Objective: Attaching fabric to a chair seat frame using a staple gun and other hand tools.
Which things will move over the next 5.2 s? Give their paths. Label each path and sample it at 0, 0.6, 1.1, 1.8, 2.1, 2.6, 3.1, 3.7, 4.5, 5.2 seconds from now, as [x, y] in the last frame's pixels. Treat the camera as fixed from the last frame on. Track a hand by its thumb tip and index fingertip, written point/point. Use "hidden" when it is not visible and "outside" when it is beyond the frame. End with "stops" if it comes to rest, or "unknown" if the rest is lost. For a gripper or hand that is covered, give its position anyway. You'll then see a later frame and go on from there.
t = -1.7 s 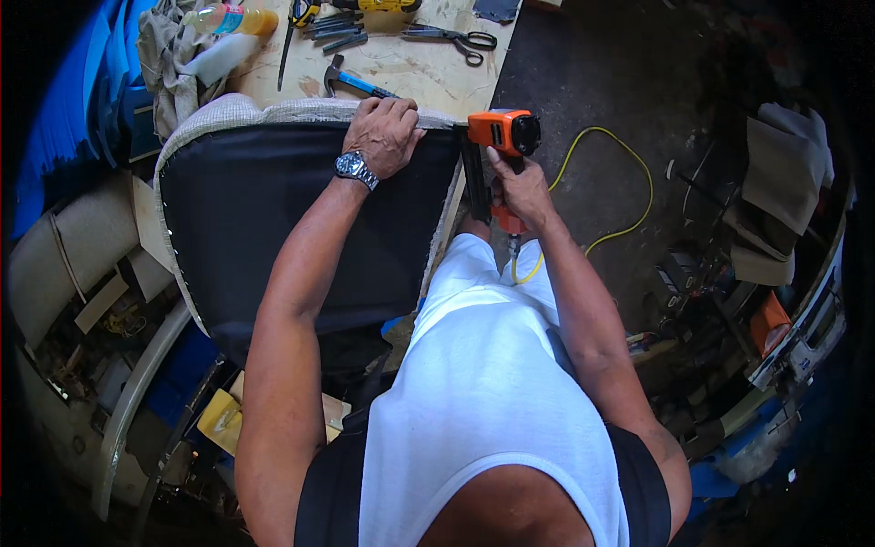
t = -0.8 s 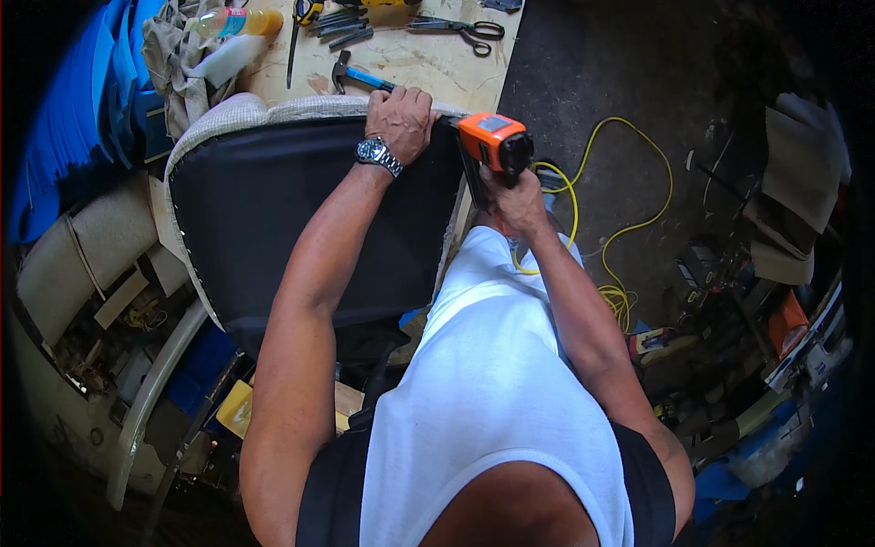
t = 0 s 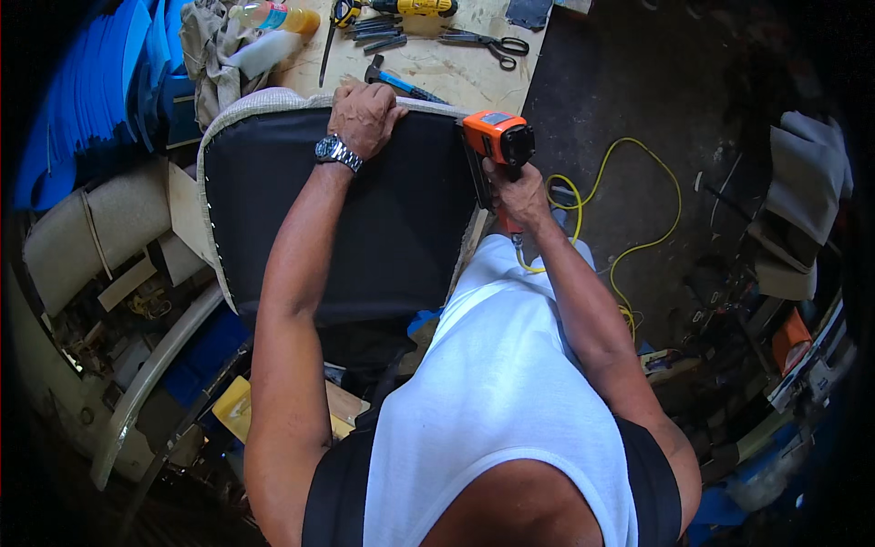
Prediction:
orange pneumatic staple gun: [498, 156] [470, 147] [443, 145] [370, 134] [343, 136] [305, 137] [416, 93] outside outside outside
left hand: [401, 108]/[392, 101] [368, 109]/[364, 92] [337, 98]/[329, 95] [283, 79]/[287, 65] [192, 126]/[198, 120] [201, 122]/[214, 118] [206, 127]/[211, 124] [304, 85]/[302, 99] [358, 100]/[347, 97] [358, 122]/[352, 111]
right hand: [482, 165]/[490, 172] [454, 157]/[467, 169] [432, 152]/[446, 167] [375, 144]/[398, 153] [353, 141]/[376, 154] [324, 148]/[347, 152] [440, 118]/[472, 108] [557, 24]/outside [514, 74]/[513, 64] [522, 78]/[525, 72]

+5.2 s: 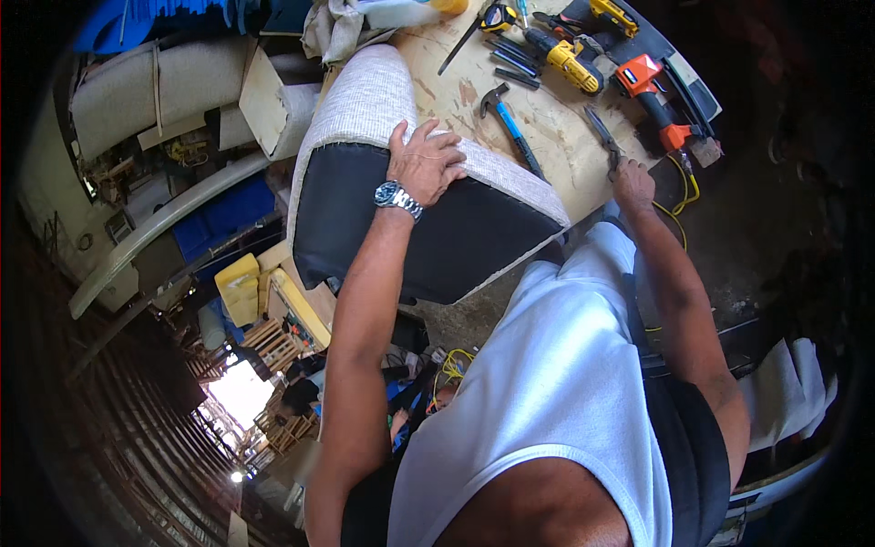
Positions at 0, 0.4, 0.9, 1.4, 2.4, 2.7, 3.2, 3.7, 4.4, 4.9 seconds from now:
black-handled scissors: [607, 142] [596, 163] [507, 191] [617, 225] [571, 138] stops
black fabric seat backing: [421, 230] [421, 230] [421, 230] [421, 230] [421, 230] [415, 218] [407, 211] [378, 262] [401, 239] [403, 231]
left hand: [461, 171]/[461, 156] [456, 134]/[444, 134] [477, 139]/[466, 133] [454, 279]/[447, 285] [450, 181]/[413, 152] [334, 251]/[332, 247] [313, 246]/[317, 247] [315, 256]/[319, 252] [441, 291]/[430, 290] [411, 259]/[427, 245]
right hand: [618, 173]/[624, 167] [595, 185]/[599, 179] [520, 224]/[538, 205] [619, 238]/[631, 237] [644, 126]/[640, 111] [632, 160]/[639, 160] [619, 168]/[621, 161] [320, 255]/[316, 254] [319, 251]/[322, 244] [317, 240]/[321, 231]

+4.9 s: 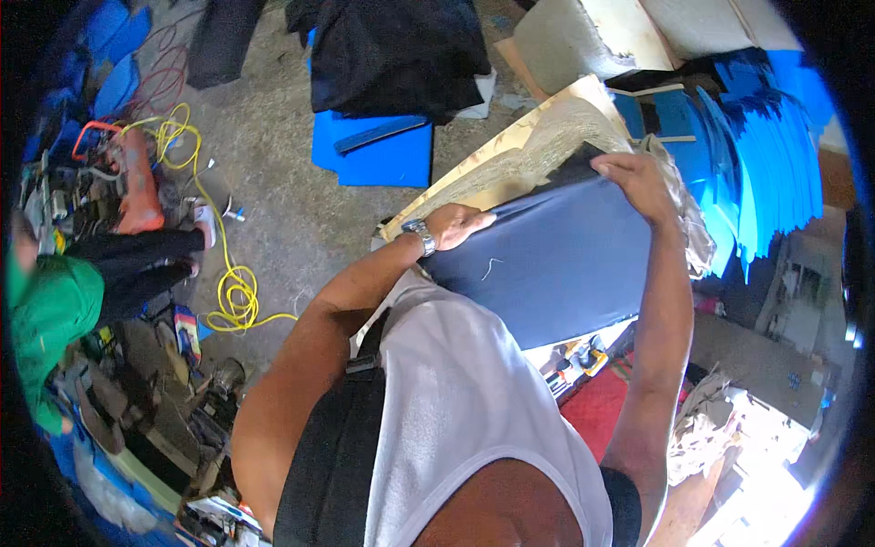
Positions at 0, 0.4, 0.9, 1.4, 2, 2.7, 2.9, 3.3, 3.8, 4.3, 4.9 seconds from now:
orange pneumatic staple gun: [558, 379] [558, 379] [558, 379] [558, 379] [554, 376] [535, 374] [555, 394] [542, 346] [497, 237] [495, 229] [492, 326]
black fabric seat backing: [547, 253] [551, 251] [542, 251] [530, 257] [500, 214] [494, 211] [506, 217] [529, 231] [560, 253] [562, 256] [559, 236]
left hand: [491, 221]/[484, 223] [517, 199]/[503, 188] [524, 192]/[511, 179] [520, 182]/[509, 172] [474, 147]/[473, 142] [475, 133]/[472, 132] [480, 141]/[474, 141] [504, 166]/[491, 149] [517, 174]/[503, 160] [519, 177]/[509, 159] [433, 235]/[425, 219]
right hand: [601, 170]/[597, 165] [590, 154]/[589, 143] [576, 141]/[582, 135] [576, 139]/[582, 137] [546, 375]/[547, 379] [529, 371]/[531, 378] [556, 393]/[545, 392] [525, 363]/[532, 357] [495, 265]/[520, 232] [490, 253]/[514, 235] [475, 348]/[487, 340]

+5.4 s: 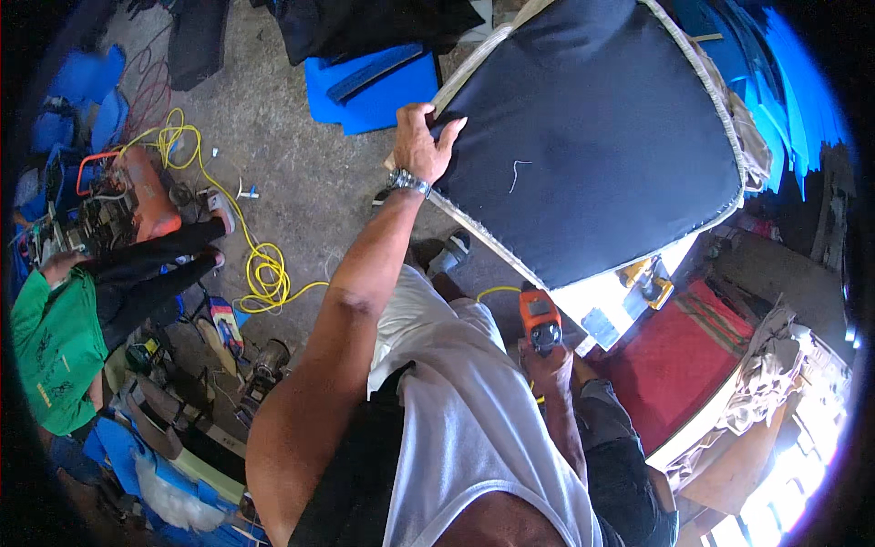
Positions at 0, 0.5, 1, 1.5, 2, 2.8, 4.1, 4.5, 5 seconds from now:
orange pneumatic staple gun: [540, 320] [549, 226] [532, 127] [514, 115] [504, 137] [478, 150] [452, 177] [467, 212] [444, 192]
black fabric seat backing: [588, 144] [593, 136] [597, 134] [599, 136] [597, 140] [592, 140] [575, 148] stops
left hand: [460, 124]/[429, 108] [492, 107]/[475, 100] [502, 94]/[486, 91] [492, 93]/[489, 81] [479, 103]/[477, 95] [462, 134]/[453, 125] [438, 156]/[428, 145] [433, 176]/[418, 163] [429, 166]/[419, 162]
right hand: [522, 335]/[536, 327] [523, 260]/[541, 246] [509, 173]/[527, 165] [496, 155]/[521, 143] [489, 181]/[514, 159] [481, 188]/[498, 172] [454, 211]/[475, 183] [464, 250]/[480, 214] [451, 222]/[464, 195]

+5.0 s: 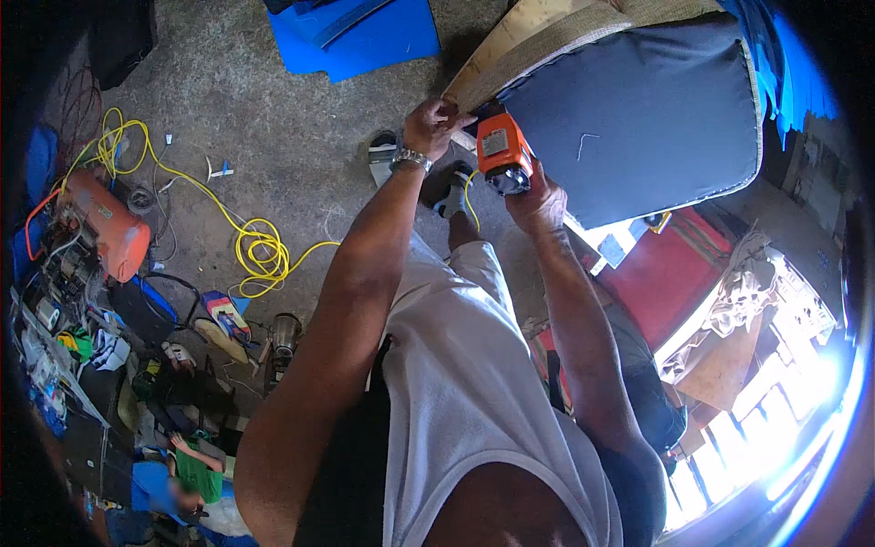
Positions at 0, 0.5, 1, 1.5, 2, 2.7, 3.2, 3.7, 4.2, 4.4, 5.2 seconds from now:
orange pneumatic staple gun: [502, 152] [486, 162] [462, 169] [536, 246] [569, 244] [622, 198] [652, 96] [633, 97] [612, 94] [602, 133] [618, 184]
black fabric seat backing: [626, 123] [628, 119] [628, 119] [628, 119] [635, 110] [637, 111] [643, 114] stops
left hand: [470, 119]/[453, 113] [371, 156]/[364, 168] [357, 152]/[346, 164] outside [654, 1]/outside outside [672, 23]/[660, 3] [670, 27]/[664, 11] [674, 28]/[663, 8] [668, 19]/outside outside
right hand: [509, 181]/[523, 154] [495, 190]/[509, 158] [480, 196]/[489, 170] [526, 268]/[543, 251] [560, 259]/[564, 254] [610, 228]/[618, 207] [636, 120]/[653, 108] [625, 129]/[640, 101] [607, 128]/[623, 106] [606, 170]/[620, 150] [611, 215]/[627, 192]

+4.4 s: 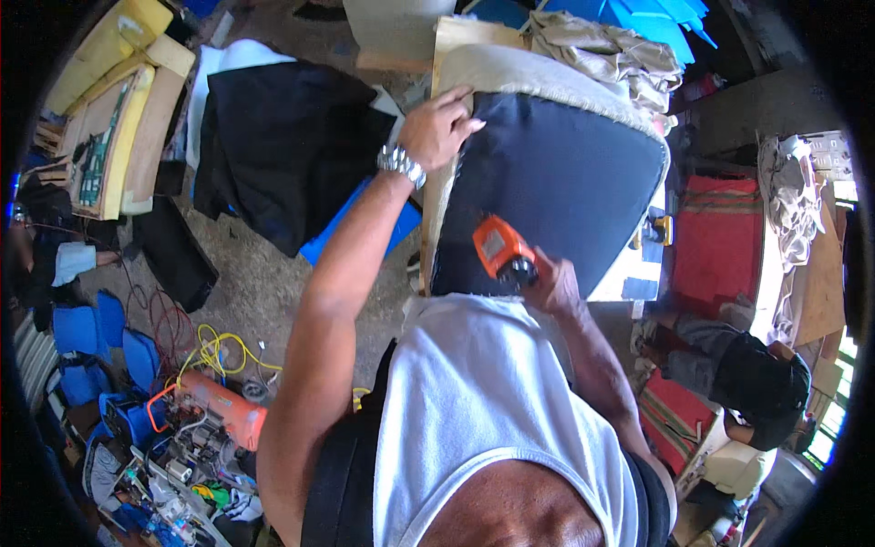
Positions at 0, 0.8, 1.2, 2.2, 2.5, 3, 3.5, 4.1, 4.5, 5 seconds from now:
orange pneumatic staple gun: [503, 252] [557, 265] [587, 184] [561, 134] [556, 129] [558, 125] [564, 139] [559, 144] [552, 140] [535, 137]
black fabric seat backing: [550, 191] [551, 195] [550, 193] [541, 199] [545, 207] [547, 204] [545, 208] stops
left hand: [481, 125]/[464, 116] [471, 102]/[460, 105] [501, 111]/[494, 96] [469, 114]/[456, 109] [493, 134]/[479, 110] [489, 111]/[479, 102] [494, 109]/[486, 108] [493, 105]/[480, 106] [484, 100]/[464, 92] [465, 96]/[459, 95]
right hand: [523, 274]/[523, 253] [565, 291]/[569, 265] [578, 222]/[589, 201] [548, 173]/[560, 151] [544, 170]/[557, 146] [545, 164]/[558, 147] [552, 178]/[565, 161] [548, 185]/[559, 162] [544, 184]/[554, 163] [531, 181]/[544, 161]

